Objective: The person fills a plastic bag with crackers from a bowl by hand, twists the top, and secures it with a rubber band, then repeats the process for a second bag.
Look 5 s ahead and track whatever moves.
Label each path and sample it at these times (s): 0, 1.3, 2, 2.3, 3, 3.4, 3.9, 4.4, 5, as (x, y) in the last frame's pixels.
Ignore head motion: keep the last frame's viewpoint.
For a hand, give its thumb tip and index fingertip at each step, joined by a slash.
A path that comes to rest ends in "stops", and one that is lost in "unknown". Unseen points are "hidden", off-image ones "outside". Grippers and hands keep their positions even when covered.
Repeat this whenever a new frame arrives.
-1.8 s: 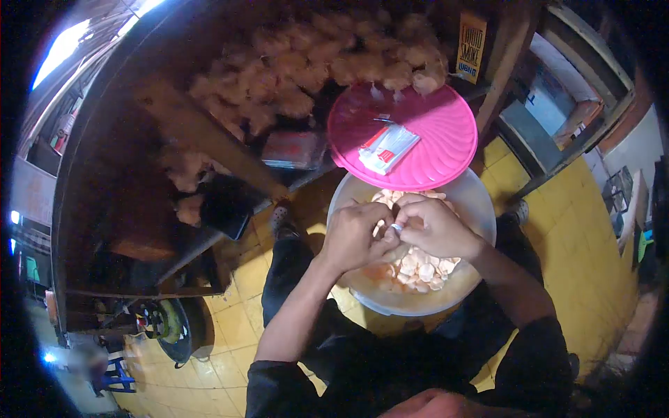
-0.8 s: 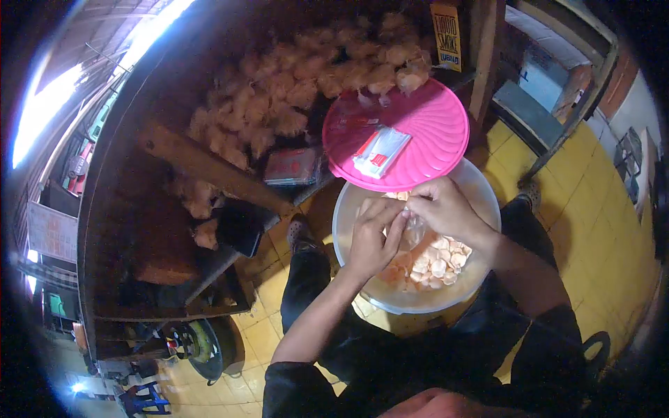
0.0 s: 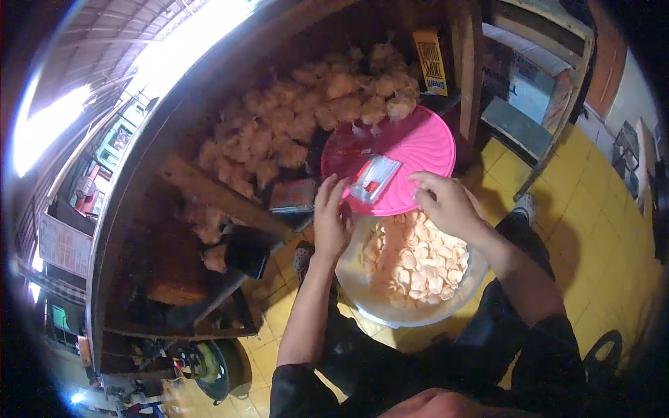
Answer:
pack of plastic bags with red label: (374, 179) (389, 178) (386, 186) (371, 184) (365, 176) stops
clear plastic bag for crackers: hidden hidden hidden (399, 178) (408, 175) (413, 178) (376, 214) (367, 255) (369, 258)
clear plastic bag for crackers: hidden hidden hidden hidden (374, 193) (361, 165) stops
left hand: (341, 200)/(344, 175) (379, 201)/(381, 191) (372, 190)/(371, 184) (349, 185)/(350, 175) (384, 213)/(388, 200) (385, 202)/(378, 175) (378, 224)/(374, 226) (357, 248)/(350, 240) (356, 248)/(363, 244)
right hand: (415, 190)/(411, 175) (397, 192)/(396, 189) (395, 185)/(392, 185) (418, 155)/(415, 158) (416, 154)/(408, 154) (430, 148)/(422, 150) (375, 233)/(386, 231) (385, 250)/(403, 251) (428, 295)/(426, 287)

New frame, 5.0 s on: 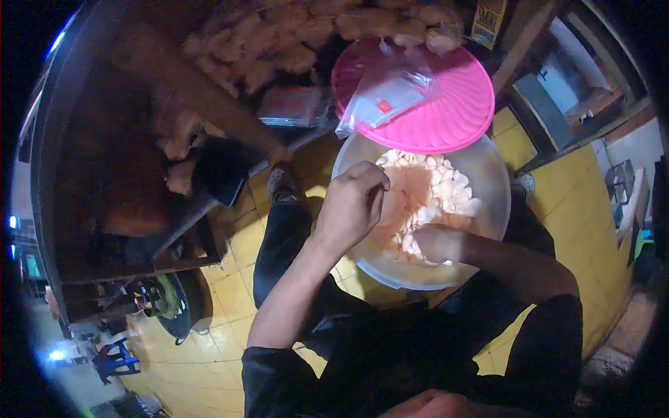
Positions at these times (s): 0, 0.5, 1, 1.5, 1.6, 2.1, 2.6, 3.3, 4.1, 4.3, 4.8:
clear plastic bag for crackers: (389, 204) (399, 201) (395, 189) (398, 191) (400, 192) (407, 205) (389, 196) (399, 194) (411, 190) (409, 190) (403, 197)
handful of round crackers: hidden hidden hidden hidden hidden hidden (419, 224) (428, 191) (418, 180) (415, 180) hidden
left hand: (373, 187)/(386, 184) (382, 186)/(396, 186) (382, 187)/(398, 168) (414, 204)/(413, 166) (412, 203)/(412, 167) (421, 212)/(424, 185) (371, 182)/(388, 173) (384, 183)/(398, 163) (421, 187)/(416, 158) (425, 188)/(422, 169) (407, 182)/(415, 175)
right hand: (423, 251)/(421, 242) (408, 265)/(399, 256) (417, 179)/(401, 163) (407, 187)/(401, 159) (414, 189)/(399, 167) (414, 193)/(409, 179) (419, 234)/(426, 221) (427, 201)/(409, 179) (414, 186)/(408, 173) (421, 192)/(422, 166) (412, 189)/(414, 184)

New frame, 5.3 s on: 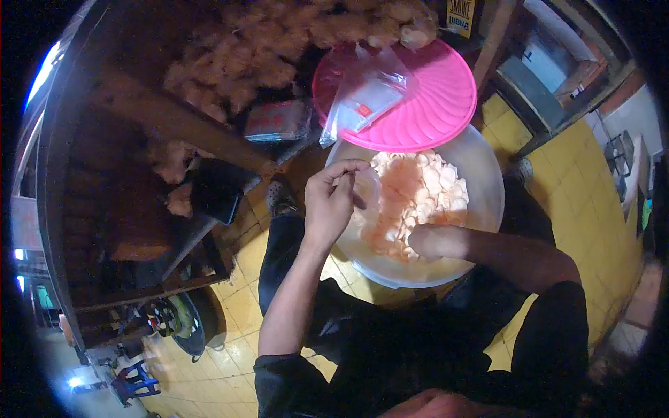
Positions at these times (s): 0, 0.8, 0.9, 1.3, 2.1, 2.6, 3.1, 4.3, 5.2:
clear plastic bag for crackers: (364, 195) (394, 188) (392, 186) (396, 206) (396, 198) (385, 198) (377, 190) (389, 188) (398, 185)
handful of round crackers: hidden hidden hidden hidden hidden hidden hidden (417, 225) (401, 180)
left hand: (349, 171)/(366, 166) (373, 184)/(385, 167) (367, 178)/(373, 161) (411, 186)/(400, 149) (373, 175)/(366, 175) (373, 193)/(364, 181) (356, 180)/(351, 168) (377, 191)/(377, 163) (397, 195)/(388, 168)
right hand: (415, 250)/(417, 251) (406, 176)/(393, 161) (405, 180)/(390, 164) (393, 175)/(386, 173) (401, 188)/(392, 170) (398, 185)/(393, 174) (437, 249)/(441, 234) (432, 215)/(423, 216) (414, 170)/(398, 159)

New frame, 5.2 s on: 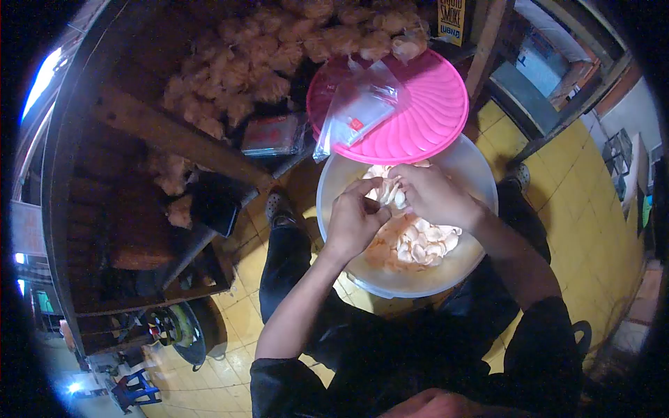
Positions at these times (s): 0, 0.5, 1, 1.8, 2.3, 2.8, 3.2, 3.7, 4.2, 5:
clear plastic bag for crackers: (390, 196) (387, 195) (388, 204) (341, 173) (336, 173) (320, 183) (320, 155) (321, 163) (376, 151) (396, 207)
left hand: (388, 207)/(380, 180) (375, 204)/(369, 172) (369, 198)/(373, 172) (368, 181)/(389, 193) (345, 173)/(398, 180) (358, 178)/(380, 192) (339, 166)/(359, 177) (358, 168)/(372, 183) (354, 165)/(367, 185) (386, 183)/(376, 176)
right hand: (405, 182)/(389, 171) (402, 176)/(398, 170) (398, 190)/(390, 171) (387, 255)/(378, 247) (371, 236)/(346, 214) (390, 199)/(397, 201) (390, 184)/(374, 193) (408, 147)/(401, 178) (394, 181)/(390, 171) (380, 168)/(380, 171)

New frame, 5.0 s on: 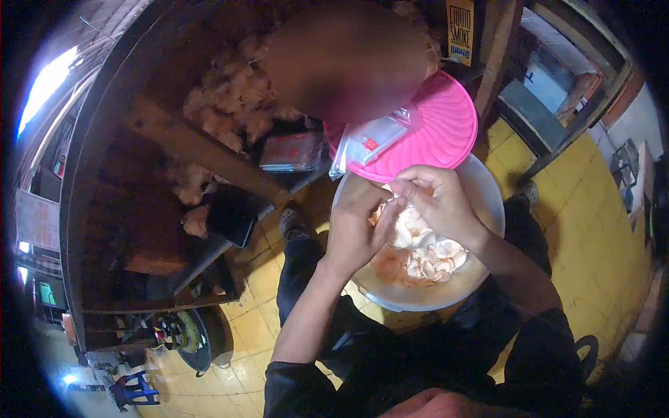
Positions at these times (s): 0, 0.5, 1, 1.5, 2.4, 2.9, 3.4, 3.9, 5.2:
clear plastic bag for crackers: (408, 224) (404, 225) (405, 224) (406, 245) (407, 219) (396, 221) (399, 218) (410, 221) hidden
clear plastic bag for crackers: (366, 130) (366, 130) (366, 130) (366, 130) (366, 130) (366, 130) (366, 130) (366, 130) (385, 119)
left hand: (399, 200)/(390, 194) (402, 197)/(398, 188) (398, 197)/(391, 187) (392, 201)/(392, 193) (398, 193)/(392, 182) (400, 208)/(393, 194) (380, 189)/(375, 181) (399, 191)/(403, 174) (378, 92)/(380, 88)
right hand: (394, 186)/(393, 189) (398, 188)/(395, 175) (400, 178)/(392, 172) (402, 201)/(395, 199) (404, 181)/(399, 171) (409, 198)/(405, 192) (401, 190)/(396, 183) (414, 185)/(417, 186) (485, 173)/(486, 158)

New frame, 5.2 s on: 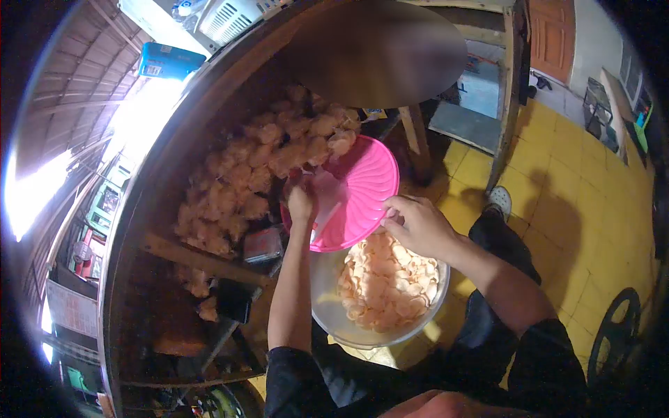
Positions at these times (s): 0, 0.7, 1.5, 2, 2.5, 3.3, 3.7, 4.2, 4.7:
clear plastic bag for crackers: (322, 199) (324, 249) (311, 280) (325, 285) (343, 275) (339, 280) (351, 287) (349, 281) (340, 294)
handful of round crackers: hidden hidden hidden (415, 309) (352, 265) (352, 273) (350, 276) (348, 279) hidden
left hand: (309, 179)/(311, 175) (333, 265)/(315, 261) (297, 281)/(289, 270) (306, 282)/(312, 277) (327, 275)/(332, 265) (345, 279)/(349, 262) (349, 288)/(345, 270) (344, 279)/(342, 274) (321, 285)/(324, 279)
right hand: (385, 220)/(387, 207) (343, 249)/(343, 248) (364, 273)/(356, 251) (400, 309)/(395, 291) (349, 273)/(343, 269) (349, 275)/(343, 260) (353, 280)/(344, 264) (352, 283)/(351, 268) (398, 323)/(377, 317)

